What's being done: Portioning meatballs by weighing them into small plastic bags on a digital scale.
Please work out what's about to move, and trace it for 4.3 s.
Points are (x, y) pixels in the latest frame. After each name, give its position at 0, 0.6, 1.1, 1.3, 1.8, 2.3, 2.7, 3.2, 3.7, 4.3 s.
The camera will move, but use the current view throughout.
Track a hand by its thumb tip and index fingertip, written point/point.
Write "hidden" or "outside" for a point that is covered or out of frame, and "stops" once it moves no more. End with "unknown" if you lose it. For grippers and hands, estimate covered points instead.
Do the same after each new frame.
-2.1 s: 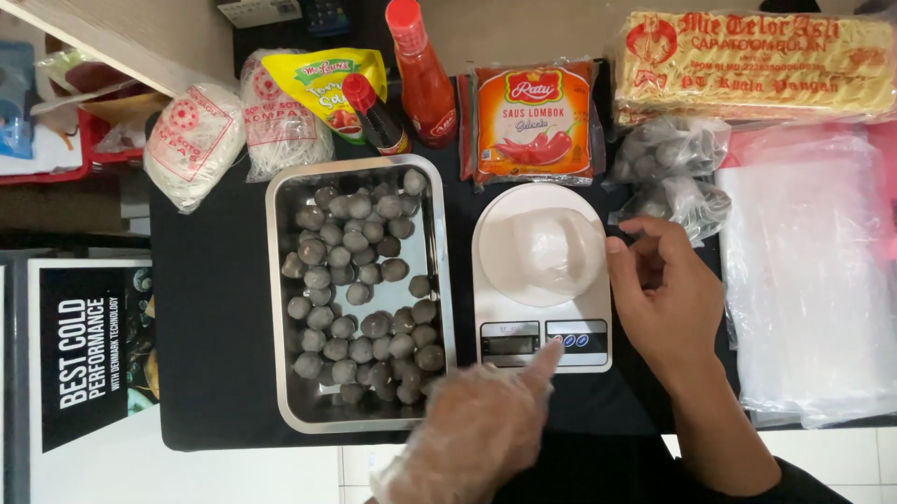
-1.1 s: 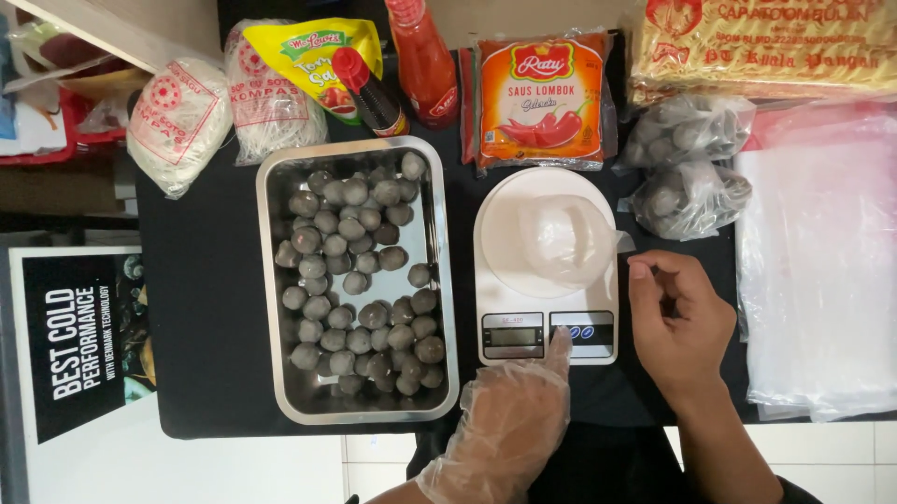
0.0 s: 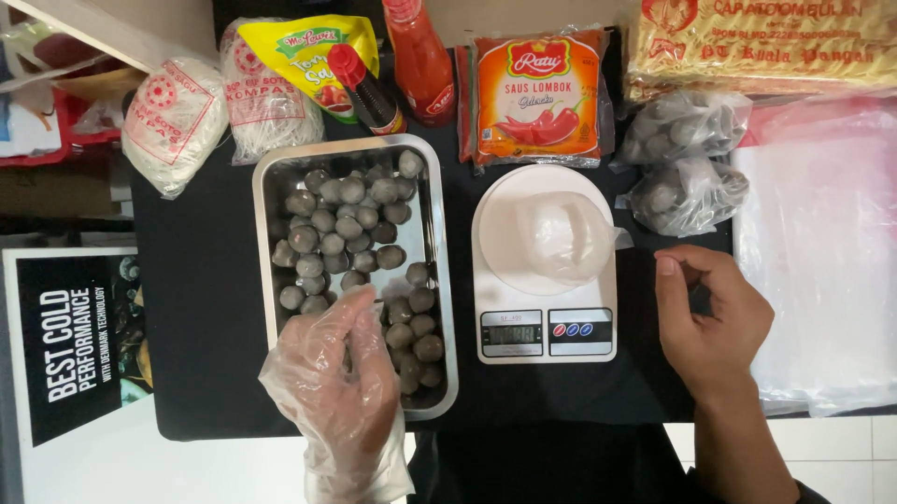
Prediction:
dark grey meatball: (421, 298) (421, 298) (416, 291) (414, 287) (407, 277) (531, 281) (543, 261) (556, 239) stops
left hand: (357, 297)/(362, 293) (355, 296)/(366, 292) (420, 312)/(417, 273) (424, 312)/(421, 278) (411, 294)/(415, 268) (535, 290)/(536, 260) (546, 256)/(546, 245) (524, 263)/(526, 240) (380, 293)/(377, 272) (368, 283)/(362, 259)
right hand: (671, 257)/(665, 254) (689, 258)/(684, 255) (633, 260)/(637, 238) (626, 263)/(629, 240) (632, 257)/(632, 232) (607, 243)/(609, 219) (599, 240)/(595, 220) (622, 241)/(622, 219) (688, 278)/(683, 265) (690, 270)/(686, 256)

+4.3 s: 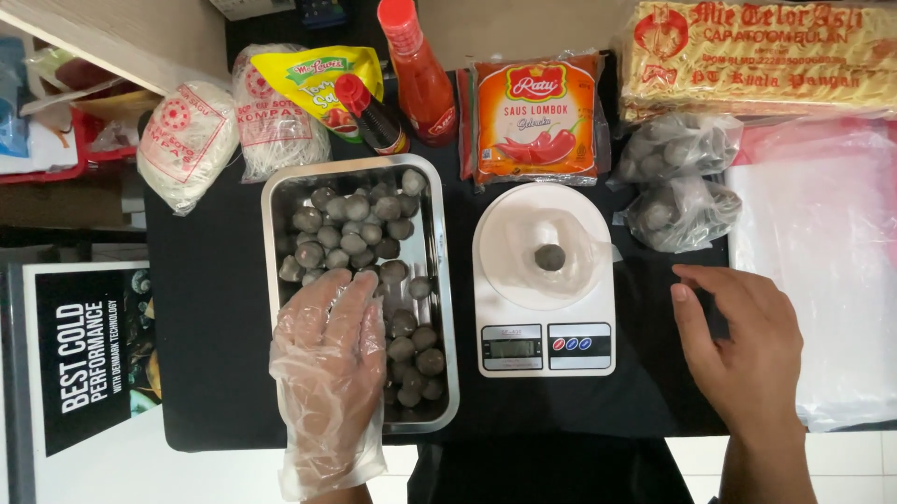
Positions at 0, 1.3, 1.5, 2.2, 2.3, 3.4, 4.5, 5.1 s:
dark grey meatball: (392, 272) hidden hidden (504, 283) (542, 272) (550, 266) stops
left hand: (372, 299)/(367, 276) (388, 290)/(399, 258) (392, 293)/(401, 259) (520, 295)/(521, 262) (553, 286)/(549, 257) (515, 241)/(523, 237) (315, 286)/(312, 278) (334, 296)/(328, 283)
right hand: (683, 287)/(679, 273) (662, 295)/(655, 279) (650, 295)/(643, 279) (580, 266)/(591, 237) (583, 263)/(589, 237) (608, 267)/(603, 242) (739, 286)/(743, 267) (721, 294)/(718, 277)

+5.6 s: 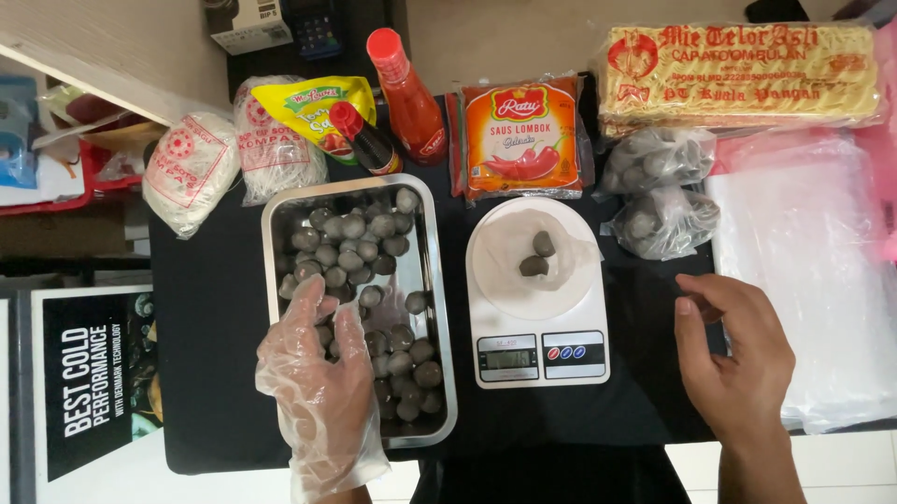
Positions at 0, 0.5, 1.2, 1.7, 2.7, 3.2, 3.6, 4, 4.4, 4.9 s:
left hand: (342, 309)/(314, 282) (369, 293)/(357, 267) (359, 275)/(343, 251) (356, 286)/(349, 265) (539, 270)/(527, 252) (499, 249)/(504, 247) (493, 247)/(498, 240) (495, 254)/(489, 228) (400, 284)/(385, 253) (321, 309)/(304, 284)
right hand: (688, 298)/(683, 282) (679, 298)/(673, 283) (651, 305)/(643, 287) (611, 297)/(599, 282) (571, 267)/(578, 259) (585, 269)/(590, 271) (584, 262)/(587, 257) (580, 263)/(589, 246) (655, 278)/(650, 264) (704, 289)/(699, 279)

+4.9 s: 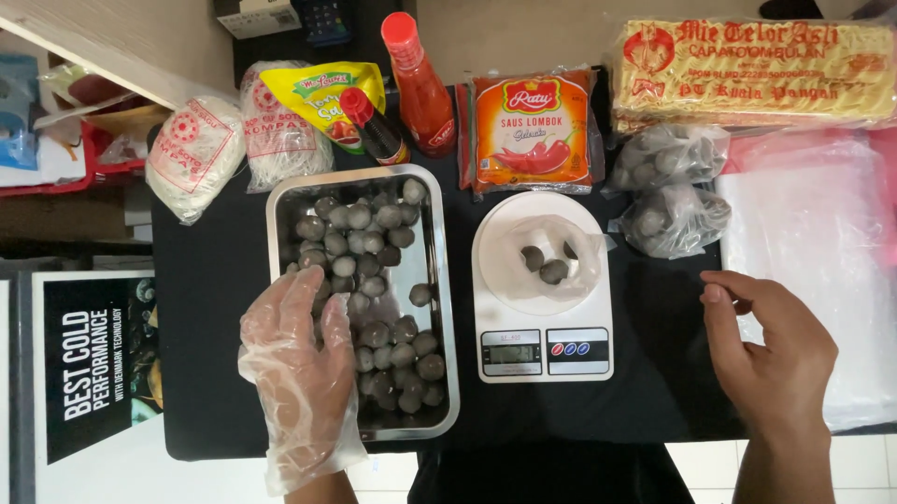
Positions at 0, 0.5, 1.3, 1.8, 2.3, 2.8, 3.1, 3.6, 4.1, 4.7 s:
dark grey meatball: hidden hidden (381, 257) (456, 271) (552, 244) stops
left hand: (330, 297)/(315, 272) (370, 280)/(363, 254) (386, 272)/(380, 239) (474, 293)/(458, 259) (538, 258)/(546, 229) (519, 269)/(529, 244) (522, 268)/(526, 238) (508, 273)/(502, 232) (346, 285)/(346, 265) (533, 256)/(517, 219)
right hand: (716, 288)/(711, 277) (704, 289)/(697, 278) (659, 307)/(649, 293) (659, 292)/(650, 279) (594, 262)/(597, 239) (601, 263)/(599, 243) (598, 261)/(598, 241) (596, 270)/(602, 245) (662, 295)/(658, 272) (590, 254)/(595, 236)

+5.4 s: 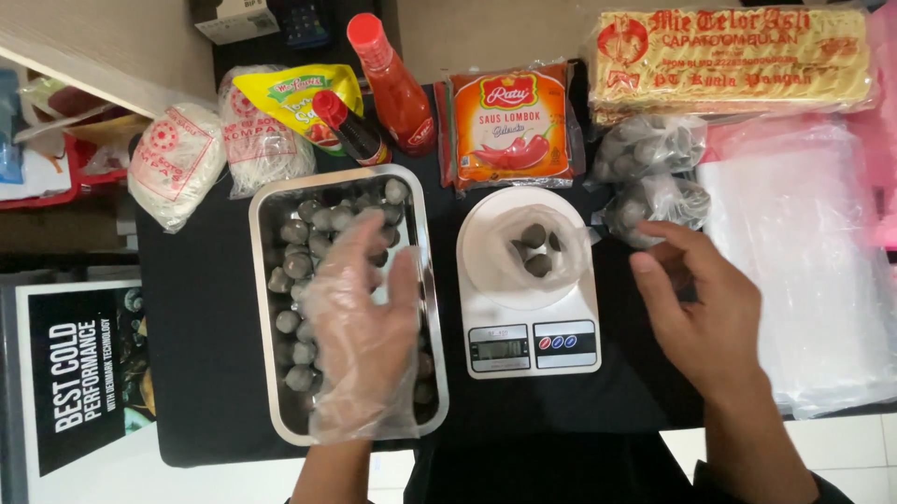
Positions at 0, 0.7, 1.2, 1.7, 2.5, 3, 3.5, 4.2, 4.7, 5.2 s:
dark grey meatball: (402, 295) (402, 295) (407, 287) (539, 261) hidden hidden hidden hidden hidden hidden
left hand: (406, 248)/(381, 214) (288, 287)/(272, 269) (400, 311)/(410, 282) (537, 277)/(533, 244) (504, 237)/(506, 222) (536, 318)/(561, 268) (491, 245)/(494, 227) (466, 253)/(451, 210) (360, 296)/(354, 280) (355, 298)/(354, 284)
right hand: (643, 257)/(647, 226) (731, 263)/(741, 241) (594, 264)/(591, 244) (578, 264)/(579, 244) (582, 259)/(585, 242) (574, 264)/(581, 245) (571, 259)/(572, 241) (593, 265)/(599, 237) (692, 288)/(692, 273) (687, 291)/(683, 278)

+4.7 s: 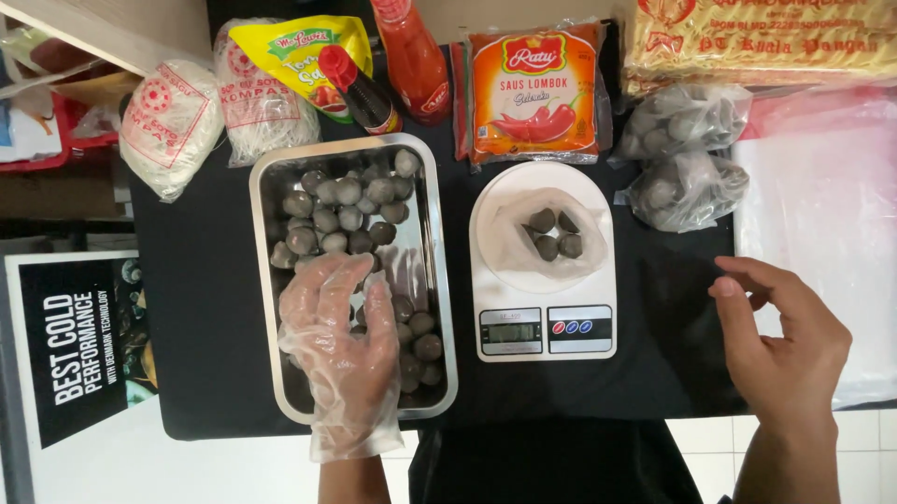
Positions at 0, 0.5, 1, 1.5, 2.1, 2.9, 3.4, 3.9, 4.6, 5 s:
small clear plastic bag: (549, 235) (549, 235) (549, 235) (549, 235) (567, 241) (569, 254) (562, 241) (554, 242) (552, 237) (561, 246)
dark grey meatball: (428, 347) (428, 347) (431, 354) (416, 324) (571, 254) hidden hidden hidden hidden hidden
left hand: (371, 277)/(366, 260) (365, 279)/(366, 265) (427, 374)/(435, 325) (433, 331)/(433, 301) (560, 262)/(548, 231) (528, 219)/(533, 214) (525, 230)/(531, 197) (524, 235)/(523, 189) (526, 235)/(515, 188) (520, 229)/(527, 194)
right hand: (726, 277)/(726, 261) (721, 280)/(716, 266) (709, 287)/(700, 276) (662, 296)/(651, 279) (593, 258)/(603, 224) (615, 243)/(613, 218) (599, 247)/(605, 220) (599, 244)/(600, 217) (596, 245)/(600, 215) (608, 244)/(607, 219)

